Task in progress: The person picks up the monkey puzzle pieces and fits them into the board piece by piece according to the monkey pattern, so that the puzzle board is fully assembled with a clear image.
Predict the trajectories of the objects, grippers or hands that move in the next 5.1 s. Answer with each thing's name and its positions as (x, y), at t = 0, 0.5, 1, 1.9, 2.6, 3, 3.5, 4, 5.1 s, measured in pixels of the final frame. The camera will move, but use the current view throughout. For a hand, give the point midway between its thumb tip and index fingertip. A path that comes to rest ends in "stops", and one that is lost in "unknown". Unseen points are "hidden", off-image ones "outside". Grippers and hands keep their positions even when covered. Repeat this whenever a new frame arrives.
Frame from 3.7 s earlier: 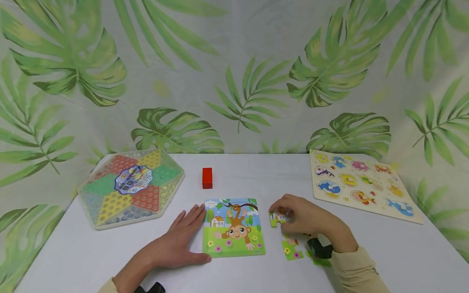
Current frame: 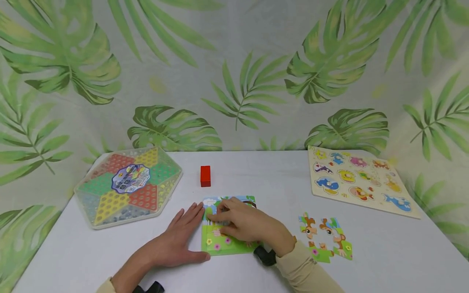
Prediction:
right hand: (217, 223) (220, 220) (225, 218) (271, 215) (308, 206) (307, 214) (301, 221) stops

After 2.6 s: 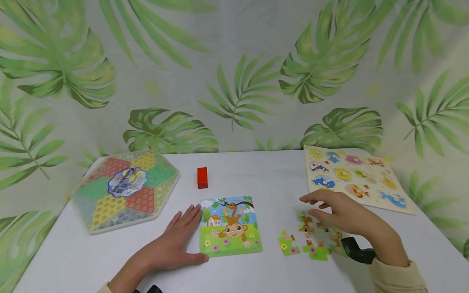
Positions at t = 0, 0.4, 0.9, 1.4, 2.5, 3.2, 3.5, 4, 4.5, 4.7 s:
jigsaw piece with monkey body and eye: (307, 225) (307, 225) (307, 225) (305, 219) (303, 217) (298, 215) (292, 211) (272, 197) (262, 201) (256, 201)
right hand: (305, 205) (304, 213) (298, 220) (299, 221) (298, 222) (294, 219) (289, 213) (268, 200) (258, 204) (252, 204)

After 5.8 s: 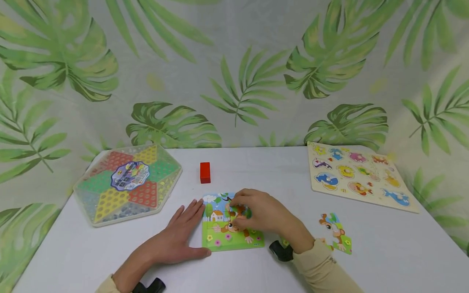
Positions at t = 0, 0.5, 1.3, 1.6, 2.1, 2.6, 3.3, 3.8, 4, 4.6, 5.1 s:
right hand: (235, 215) (232, 219) (226, 220) (227, 221) (228, 220) (231, 222) (248, 213) (277, 204) (285, 200) (309, 205) (317, 210)

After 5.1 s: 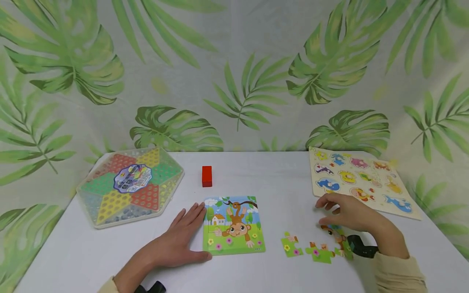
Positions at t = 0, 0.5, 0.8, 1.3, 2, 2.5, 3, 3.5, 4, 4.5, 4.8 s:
jigsaw piece with monkey eye and tree: (331, 230) (331, 230) (330, 225) (330, 224) (329, 224) (325, 215) (325, 219) (311, 213) (303, 216) (301, 216) (299, 215)
right hand: (318, 215) (326, 218) (326, 220) (325, 222) (325, 223) (319, 217) (320, 219) (307, 212) (299, 216) (297, 217) (295, 216)

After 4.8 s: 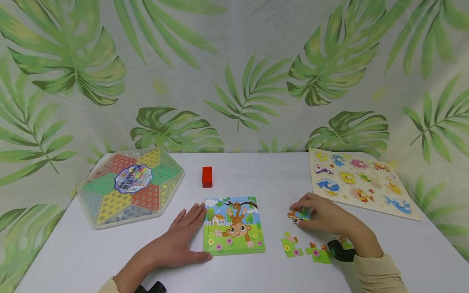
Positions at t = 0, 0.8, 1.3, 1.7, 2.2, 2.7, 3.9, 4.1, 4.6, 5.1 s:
jigsaw piece with monkey eye and tree: (299, 216) (273, 218) (256, 221) (253, 223) (249, 224) (248, 221) stops
right hand: (295, 216) (271, 217) (257, 221) (254, 225) (250, 226) (248, 224) (255, 225) (257, 226) (271, 219) (288, 228)

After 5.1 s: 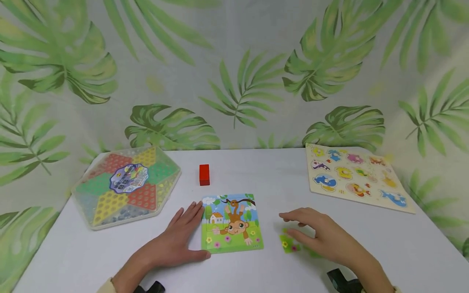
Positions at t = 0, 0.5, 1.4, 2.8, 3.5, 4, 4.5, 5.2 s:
green corner jigsaw piece with yellow and pink flowers: (290, 243) (290, 243) (290, 243) (291, 241) (292, 240) (293, 241) (291, 238) (287, 221)
right hand: (286, 224) (295, 229) (291, 230) (287, 236) (287, 239) (286, 238) (288, 235) (285, 217)

